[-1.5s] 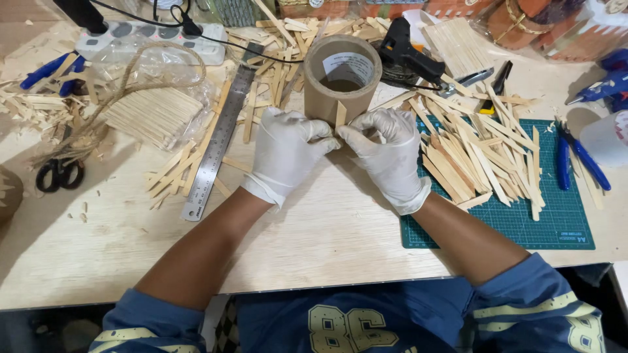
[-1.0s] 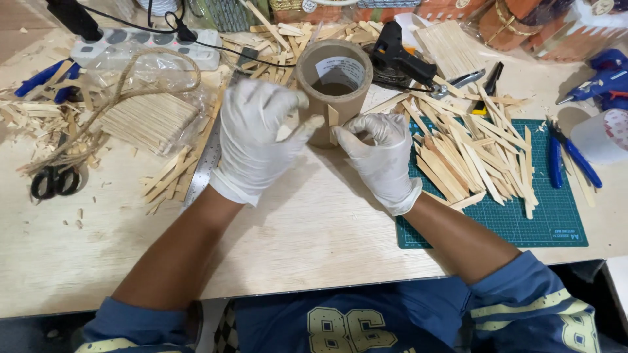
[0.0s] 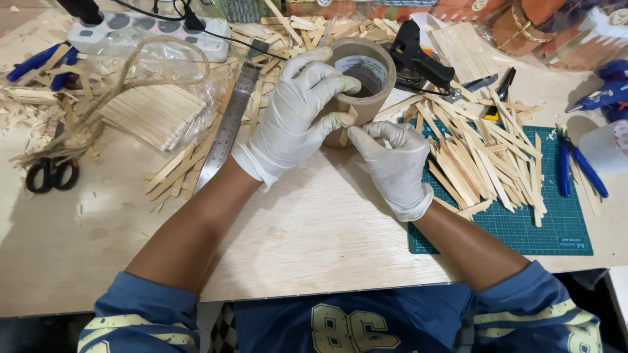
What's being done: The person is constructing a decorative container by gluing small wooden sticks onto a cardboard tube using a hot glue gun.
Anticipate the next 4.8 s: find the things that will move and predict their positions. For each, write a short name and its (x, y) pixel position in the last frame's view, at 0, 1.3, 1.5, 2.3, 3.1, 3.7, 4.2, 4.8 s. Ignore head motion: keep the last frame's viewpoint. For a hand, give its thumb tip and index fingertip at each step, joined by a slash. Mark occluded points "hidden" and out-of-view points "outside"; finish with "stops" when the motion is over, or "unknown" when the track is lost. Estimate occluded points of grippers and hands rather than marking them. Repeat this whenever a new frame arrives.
left hand: (356, 114)/(357, 84) (357, 111)/(354, 93) stops
right hand: (351, 126)/(359, 146) (349, 130)/(355, 137) (345, 138)/(356, 140) (346, 137)/(363, 140) (348, 140)/(363, 140) (345, 139)/(362, 139) stops

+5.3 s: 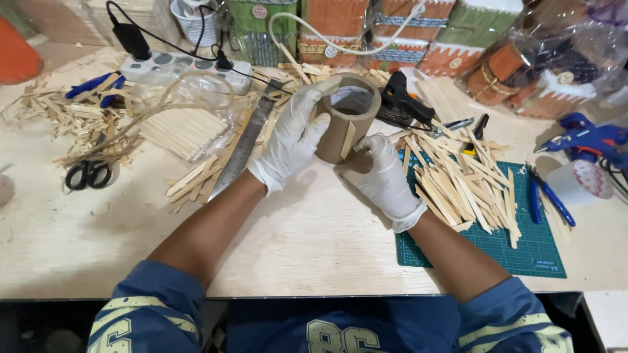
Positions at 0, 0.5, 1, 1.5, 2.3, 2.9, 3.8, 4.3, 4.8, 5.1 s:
pointed wooden stick: hidden hidden hidden hidden hidden hidden hidden (377, 141) (359, 136) (358, 138)
left hand: (336, 114)/(341, 88) (340, 155)/(313, 101) (350, 155)/(327, 112) (351, 161)/(329, 111) (349, 159)/(331, 106) (349, 160)/(332, 108) (341, 153)/(328, 103) (352, 159)/(330, 100) (357, 162)/(336, 107) (354, 161)/(335, 112)
right hand: (334, 168)/(350, 156) (347, 162)/(370, 128) (344, 164)/(357, 128) (345, 163)/(353, 127) (406, 146)/(412, 122) (461, 128)/(463, 123) (429, 178)/(435, 183) (372, 152)/(379, 144) (351, 142)/(360, 137) (351, 142)/(359, 137)

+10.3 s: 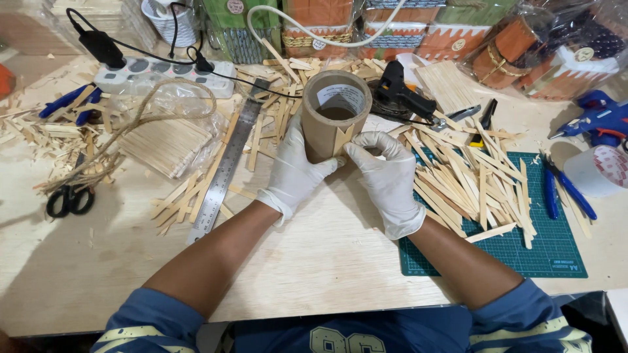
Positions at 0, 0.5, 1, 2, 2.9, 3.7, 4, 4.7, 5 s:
brown cardboard tube: (335, 116) (335, 116) (334, 117) (333, 116) (336, 115) (337, 117) (334, 114) (321, 112) (319, 112)
pointed wooden stick: (346, 141) (347, 142) (347, 143) (346, 143) (344, 130) (343, 134) (341, 131) (329, 127) (329, 134)
left hand: (348, 160)/(319, 116) (345, 160)/(317, 111) (346, 161)/(316, 113) (347, 162)/(319, 115) (351, 161)/(324, 116) (350, 160)/(324, 118) (351, 156)/(324, 119) (338, 151)/(312, 117) (338, 156)/(302, 114)
right hand: (339, 149)/(347, 146) (339, 150)/(348, 147) (341, 152)/(347, 151) (337, 149)/(343, 146) (348, 148)/(354, 129) (347, 151)/(354, 129) (351, 143)/(358, 117) (370, 133)/(371, 112) (371, 134)/(370, 116)

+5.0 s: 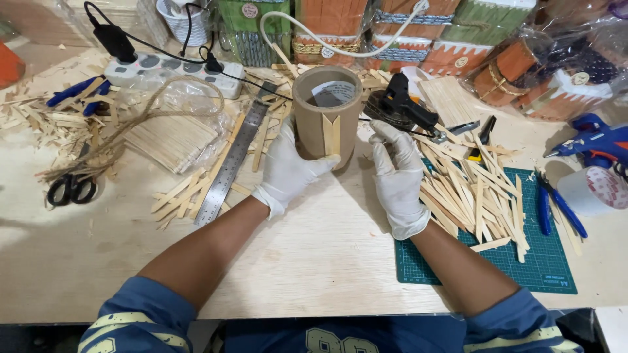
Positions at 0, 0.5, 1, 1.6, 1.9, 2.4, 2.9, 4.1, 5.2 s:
brown cardboard tube: (327, 117) (339, 122) stops
pointed wooden stick: (336, 138) (349, 150) (350, 154) (360, 156) (366, 155) (364, 161) (363, 156) (360, 162) (360, 161)
black hot glue gun: (404, 103) (404, 103) (404, 103) (404, 103) (404, 103) (404, 103) (404, 103) (415, 150) (404, 162)
left hand: (343, 160)/(310, 118) (345, 166)/(311, 119) (343, 168)/(314, 124) (343, 172)/(318, 126) (346, 175)/(320, 124) (343, 168)/(343, 177) (357, 188)/(353, 194) stops
right hand: (376, 141)/(376, 124) (348, 160)/(356, 149) (346, 161)/(357, 156) (356, 157)/(365, 153) (360, 157)/(370, 150) (373, 156)/(376, 153) (404, 139)/(390, 123) (416, 165)/(415, 156) (402, 170)/(406, 158)

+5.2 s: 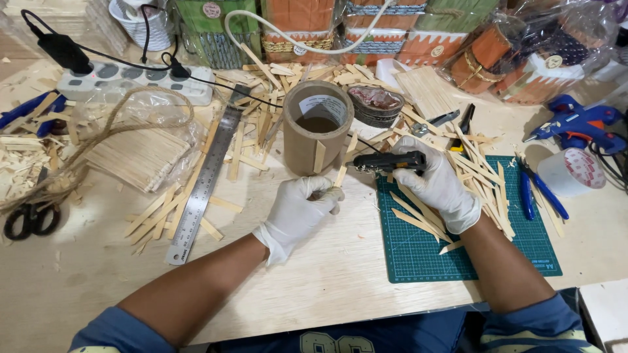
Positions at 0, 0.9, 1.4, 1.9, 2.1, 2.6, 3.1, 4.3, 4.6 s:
pointed wooden stick: (345, 164) (344, 163) (344, 164) (342, 162) (341, 161) (341, 163) (339, 165) (349, 178) (348, 174)
black hot glue gun: (390, 162) (388, 168) (388, 171) (386, 174) (384, 177) (382, 179) (377, 181) (430, 107) (393, 101)
left hand: (339, 194)/(340, 203) (338, 193)/(340, 200) (335, 191)/(338, 196) (334, 190)/(335, 197) (335, 191)/(335, 199) (334, 193)/(333, 200) (332, 194)/(332, 198) (335, 207)/(325, 216) (333, 206)/(324, 215)
right hand: (388, 170)/(391, 157) (387, 174)/(397, 165) (383, 180)/(396, 171) (379, 188)/(395, 172) (375, 189)/(390, 169) (376, 187)/(387, 166) (397, 175)/(384, 162) (405, 127)/(410, 119) (385, 125)/(396, 106)

